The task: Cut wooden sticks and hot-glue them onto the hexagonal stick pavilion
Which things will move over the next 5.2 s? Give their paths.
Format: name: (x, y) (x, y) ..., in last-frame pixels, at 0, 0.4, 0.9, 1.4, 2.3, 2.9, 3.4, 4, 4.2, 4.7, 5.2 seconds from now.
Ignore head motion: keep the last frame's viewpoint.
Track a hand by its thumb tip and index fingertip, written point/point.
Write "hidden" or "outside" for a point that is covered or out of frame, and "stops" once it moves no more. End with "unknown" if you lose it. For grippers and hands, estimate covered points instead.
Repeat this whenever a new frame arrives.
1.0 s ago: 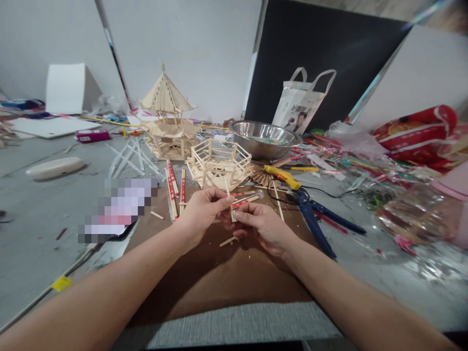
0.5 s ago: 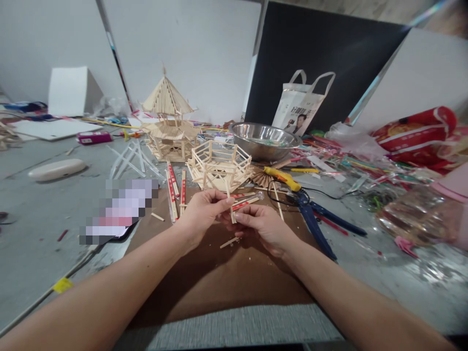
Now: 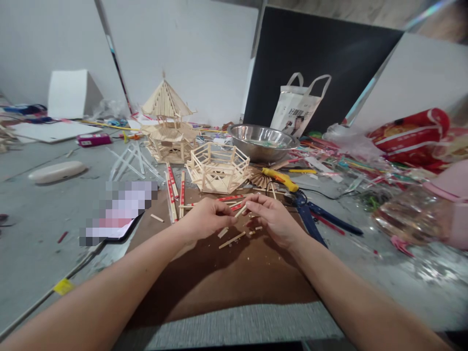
short wooden stick piece: (241, 211) (241, 211) (243, 207) (243, 206) (243, 207) (247, 204) (248, 205) (248, 205) (246, 201) (246, 202) (245, 205)
left hand: (237, 220)/(234, 226) (234, 217)/(232, 222) (236, 215)/(231, 222) (236, 215)/(231, 222) (238, 218)/(233, 225) (240, 214)/(235, 222) (241, 215)/(237, 223) (241, 216)/(236, 224) (240, 212)/(235, 221) (240, 212)/(235, 219) (239, 216)/(243, 219)
right hand: (247, 203)/(244, 203) (246, 204)/(247, 205) (247, 207)/(249, 196) (247, 206)/(252, 191) (247, 207)/(251, 192) (250, 204)/(244, 202) stops

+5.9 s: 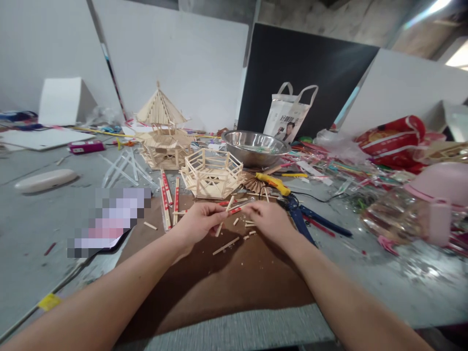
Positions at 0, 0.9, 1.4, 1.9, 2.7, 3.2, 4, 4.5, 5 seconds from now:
yellow hot glue gun: (274, 182) (291, 160) (273, 190) (271, 192) (268, 194) (268, 195) (271, 193) (271, 194) (287, 177)
left hand: (232, 213)/(230, 221) (227, 208)/(225, 216) (225, 207)/(223, 216) (224, 206)/(223, 214) (225, 206)/(224, 214) (225, 206)/(223, 216) (227, 206)/(227, 216) (228, 206)/(227, 214) (227, 208)/(224, 218)
right hand: (249, 208)/(247, 210) (284, 179)/(286, 177) (264, 210)/(262, 203) (263, 210)/(264, 208) (262, 210)/(259, 204) (263, 211)/(258, 202) (264, 209)/(262, 205) (265, 209)/(263, 206) (276, 191)/(279, 193)

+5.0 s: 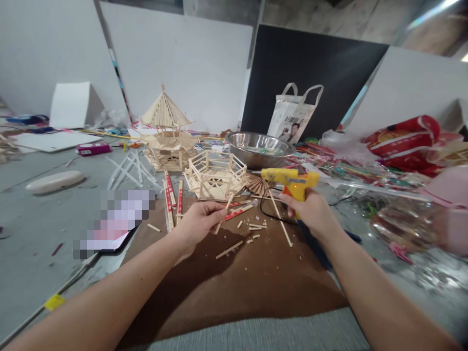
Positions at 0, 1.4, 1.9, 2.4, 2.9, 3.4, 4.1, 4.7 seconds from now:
long wooden stick: (224, 214) (226, 216) (231, 221) (233, 224) (234, 225) (234, 226) (234, 226) (223, 206)
yellow hot glue gun: (292, 180) (278, 184) stops
short wooden stick piece: hidden hidden (245, 206) (241, 209) (240, 210) (239, 210) (239, 211) (232, 198)
left hand: (231, 211)/(228, 221) (233, 214)/(229, 220) (234, 220)/(232, 225) (237, 224)/(233, 229) (237, 225)/(233, 231) (237, 225)/(233, 231) (237, 225)/(233, 231) (224, 208)/(227, 208)
right hand: (281, 195)/(284, 196) (241, 222)/(242, 222) (245, 203)/(247, 208) (242, 206)/(244, 209) (240, 207)/(243, 210) (240, 208)/(243, 210) (240, 208)/(243, 209) (257, 198)/(254, 201)

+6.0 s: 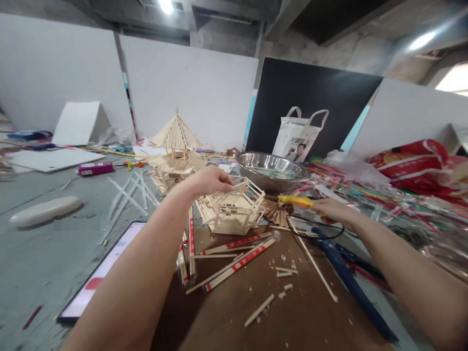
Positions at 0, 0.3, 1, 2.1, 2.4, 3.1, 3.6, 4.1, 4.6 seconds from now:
long wooden stick: (235, 185) (231, 181) (236, 182) (244, 187) (244, 187) (245, 187) (248, 188) stops
yellow hot glue gun: (300, 202) (324, 187) (293, 213) (290, 221) (291, 221) (293, 219) (312, 207) stops
short wooden stick piece: (243, 183) (238, 177) (241, 171) (250, 175) (251, 176) (252, 177) (255, 181) (258, 183) (258, 183)
left hand: (232, 190)/(231, 190) (231, 183)/(228, 185) (239, 181)/(236, 184) (247, 187)/(243, 190) (248, 187)/(244, 190) (249, 188)/(245, 191) (250, 192)/(245, 196) (252, 195)/(247, 198) (252, 196)/(247, 199)
right hand: (312, 207)/(314, 212) (332, 191)/(324, 195) (280, 230)/(278, 225) (278, 235)/(277, 231) (278, 235)/(277, 231) (281, 232)/(281, 230) (299, 218)/(296, 221) stops

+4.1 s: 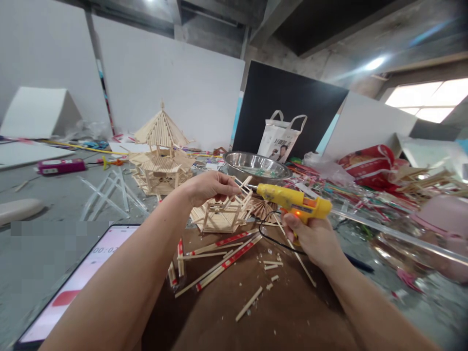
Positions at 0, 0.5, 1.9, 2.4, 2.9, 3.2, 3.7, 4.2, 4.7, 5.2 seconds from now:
long wooden stick: (241, 187) (241, 187) (241, 191) (226, 191) (229, 199) (230, 197) (230, 197) (230, 197) (230, 199) (228, 201)
left hand: (242, 192)/(237, 195) (242, 193)/(237, 196) (241, 196)/(235, 198) (224, 193)/(222, 192) (227, 202)/(225, 201) stops
right hand: (284, 213)/(284, 216) (284, 213)/(284, 216) (292, 210)/(289, 214) (292, 197)/(285, 203) (289, 202)/(284, 206) stops

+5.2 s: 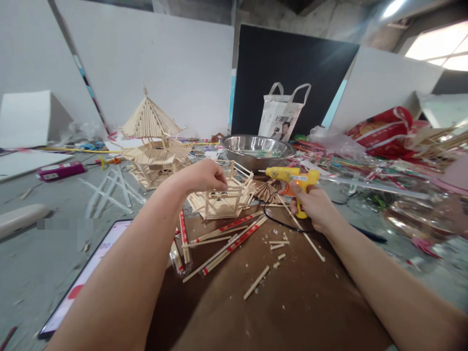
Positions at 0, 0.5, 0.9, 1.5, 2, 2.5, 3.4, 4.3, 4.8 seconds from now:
yellow hot glue gun: (294, 179) (293, 179) (294, 179) (280, 186) (292, 189) stops
left hand: (225, 190)/(224, 189) (225, 189)/(223, 189) (225, 190)/(224, 190) (225, 190)/(223, 190) (227, 190)/(225, 190) (208, 196)/(206, 178) (213, 193)/(213, 186) stops
right hand: (290, 180)/(287, 188) (289, 181)/(287, 189) (289, 181)/(288, 190) (277, 182)/(284, 190) (245, 195)/(241, 185) (242, 188)/(238, 188) (243, 188)/(238, 190) stops

